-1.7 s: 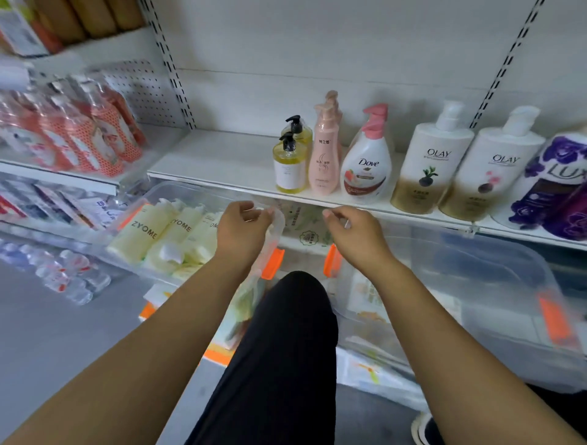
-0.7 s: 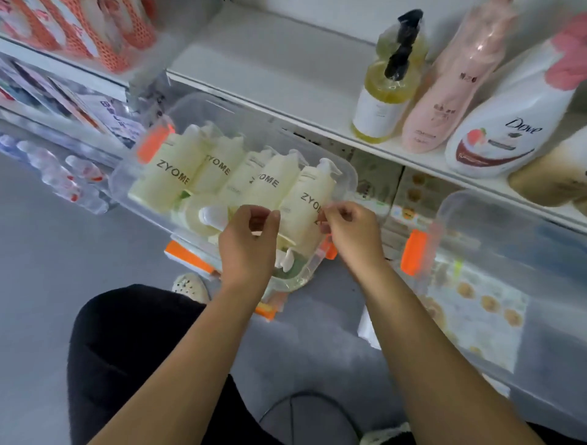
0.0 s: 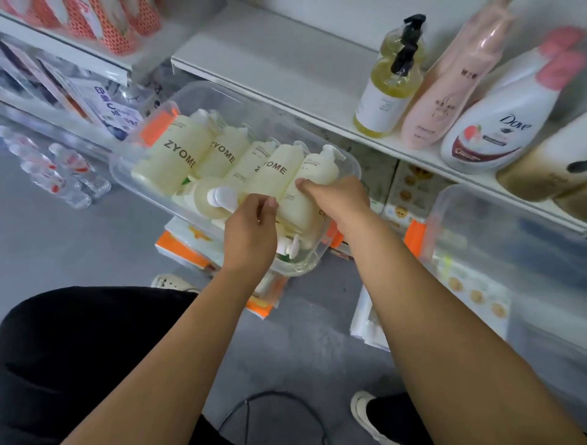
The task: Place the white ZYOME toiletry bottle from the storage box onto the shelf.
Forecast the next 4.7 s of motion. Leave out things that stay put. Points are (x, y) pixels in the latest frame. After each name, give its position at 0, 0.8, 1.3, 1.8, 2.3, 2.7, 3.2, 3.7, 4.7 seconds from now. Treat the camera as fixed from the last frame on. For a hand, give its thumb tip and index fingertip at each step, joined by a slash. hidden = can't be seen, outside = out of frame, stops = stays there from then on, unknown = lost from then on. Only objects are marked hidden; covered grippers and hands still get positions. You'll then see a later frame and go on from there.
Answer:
white ZYOME pump bottle: (307, 190) (322, 127) (324, 69) (313, 68) (341, 41) (352, 27) (353, 19) (332, 11) (332, 11)
left hand: (268, 198)/(274, 206) (265, 127)/(265, 132) (252, 113)/(253, 123) (275, 132)/(268, 124) (295, 123)/(289, 95) (297, 127)/(287, 103) (294, 122)/(285, 101) (288, 109)/(286, 100) (255, 147)/(250, 142)
right hand: (298, 177)/(319, 182) (303, 128)/(341, 97) (304, 74)/(350, 44) (313, 68)/(313, 25) (333, 28)/outside (348, 14)/outside (356, 15)/outside (327, 12)/outside (276, 153)/(299, 160)

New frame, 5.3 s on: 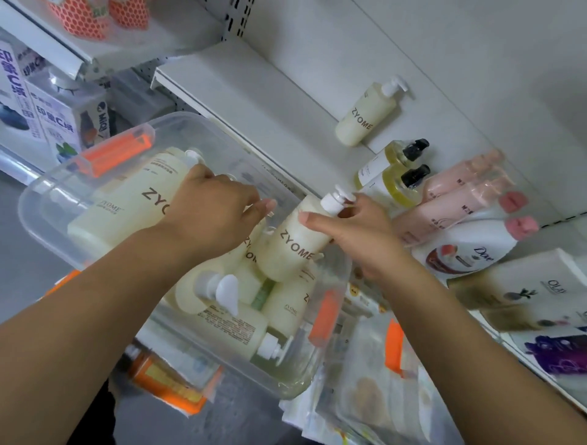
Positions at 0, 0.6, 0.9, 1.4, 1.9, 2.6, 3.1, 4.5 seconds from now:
white ZYOME pump bottle: (295, 240) (341, 155) (340, 154) (355, 132) (353, 128) (353, 120) stops
white ZYOME pump bottle: (131, 204) (131, 204) (131, 204) (131, 204) (131, 204) (131, 204) (131, 204) (301, 236)
left hand: (271, 195)/(251, 211) (285, 205)/(268, 205) (294, 205)/(283, 171) (297, 199)/(284, 170) (294, 197)/(285, 170) (288, 180)/(277, 166) (158, 153)/(145, 143) (227, 183)/(176, 131)
right hand: (301, 216)/(324, 201) (343, 129)/(374, 110) (339, 156)/(360, 104) (352, 131)/(372, 99) (356, 133)/(369, 95) (341, 121)/(356, 88) (227, 173)/(235, 169) (291, 207)/(328, 199)

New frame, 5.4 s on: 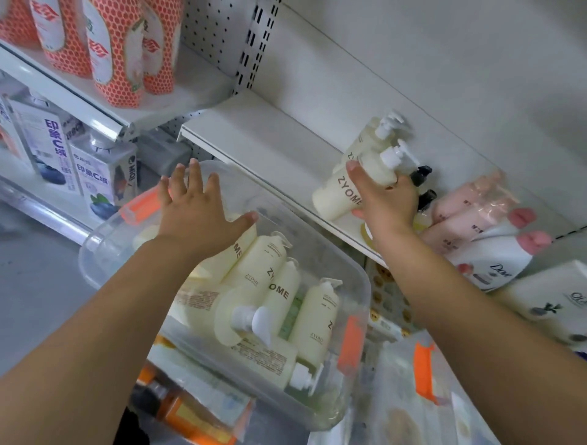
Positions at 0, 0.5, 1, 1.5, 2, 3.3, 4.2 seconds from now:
white ZYOME pump bottle: (353, 185) (353, 180) (358, 174) stops
white ZYOME pump bottle: (216, 312) (216, 312) (216, 312) (216, 312) (216, 312) (275, 294) (293, 284)
left hand: (256, 211)/(212, 171) (265, 205)/(223, 169) (264, 208)/(225, 174) (262, 210)/(224, 179) (252, 220)/(231, 194) (217, 214)/(206, 213) (255, 228)/(235, 214)
right hand: (350, 163)/(370, 169) (328, 175)/(372, 179) (343, 186)/(375, 186) (340, 185)/(370, 182) (328, 213)/(331, 215) (285, 247)/(289, 260) (290, 245)/(297, 250)

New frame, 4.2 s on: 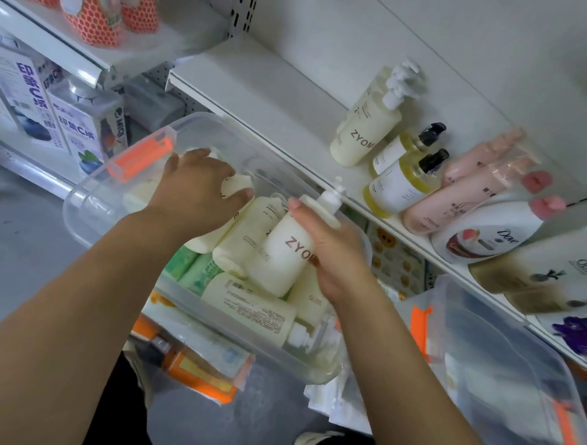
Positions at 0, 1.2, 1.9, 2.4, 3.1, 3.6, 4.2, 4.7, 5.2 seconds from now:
white ZYOME pump bottle: (292, 246) (362, 152) stops
white ZYOME pump bottle: (248, 236) (248, 236) (248, 236) (248, 235) (276, 185) (275, 128) (325, 55) (337, 72) (345, 76)
left hand: (252, 187)/(231, 173) (250, 197)/(243, 165) (232, 189)/(218, 154) (228, 195)/(213, 155) (283, 195)/(276, 178) (270, 141)/(279, 151) (252, 102)/(259, 113) (277, 148)/(264, 133) (281, 149)/(266, 139)
right hand: (289, 205)/(296, 212) (330, 158)/(359, 161) (269, 199)/(278, 217) (252, 198)/(270, 207) (286, 151)/(291, 168) (314, 64)/(314, 58) (344, 53)/(342, 18) (336, 69)/(358, 41) (354, 70)/(366, 39)

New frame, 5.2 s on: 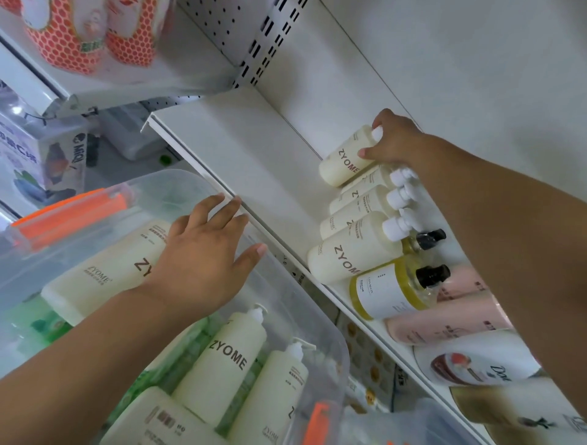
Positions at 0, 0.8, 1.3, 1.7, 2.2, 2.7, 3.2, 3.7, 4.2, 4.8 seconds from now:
white ZYOME pump bottle: (174, 347) (174, 347) (174, 347) (174, 347) (104, 376) (111, 367) (154, 355) (293, 177) (309, 177) (330, 165)
left hand: (265, 237)/(249, 212) (271, 226)/(262, 219) (178, 202)/(172, 186) (164, 217)/(146, 199) (161, 221)/(144, 199) (152, 210)/(143, 191) (163, 205)/(150, 193) (199, 213)/(180, 195) (227, 212)/(209, 195) (246, 208)/(224, 196)
right hand: (359, 151)/(375, 125) (347, 124)/(366, 104) (229, 250)/(234, 262) (184, 262)/(183, 283) (149, 306)/(155, 310) (138, 301)/(177, 304) (184, 320)/(210, 275) (310, 157)/(335, 124) (316, 164)/(325, 133) (336, 159)/(343, 128)

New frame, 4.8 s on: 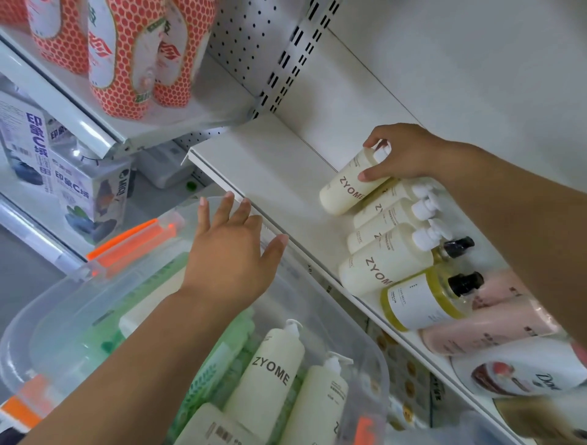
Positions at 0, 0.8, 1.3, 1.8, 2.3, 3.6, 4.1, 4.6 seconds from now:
white ZYOME pump bottle: (354, 182) (366, 181) (368, 183) (368, 183) (368, 183) hidden hidden hidden
white ZYOME pump bottle: (154, 303) (154, 303) (154, 303) (154, 303) (147, 323) (323, 205) (331, 204) (348, 203)
left hand: (284, 229)/(259, 218) (277, 229)/(256, 217) (244, 235)/(215, 211) (166, 224)/(125, 238) (166, 214)/(124, 252) (243, 241)/(209, 206) (251, 238)/(215, 198) (248, 241)/(215, 213)
right hand: (360, 176)/(363, 146) (373, 166)/(386, 124) (308, 248)/(315, 219) (223, 290)/(226, 299) (179, 282)/(184, 298) (338, 183)/(355, 175) (336, 188)/(356, 143) (353, 200)/(361, 164)

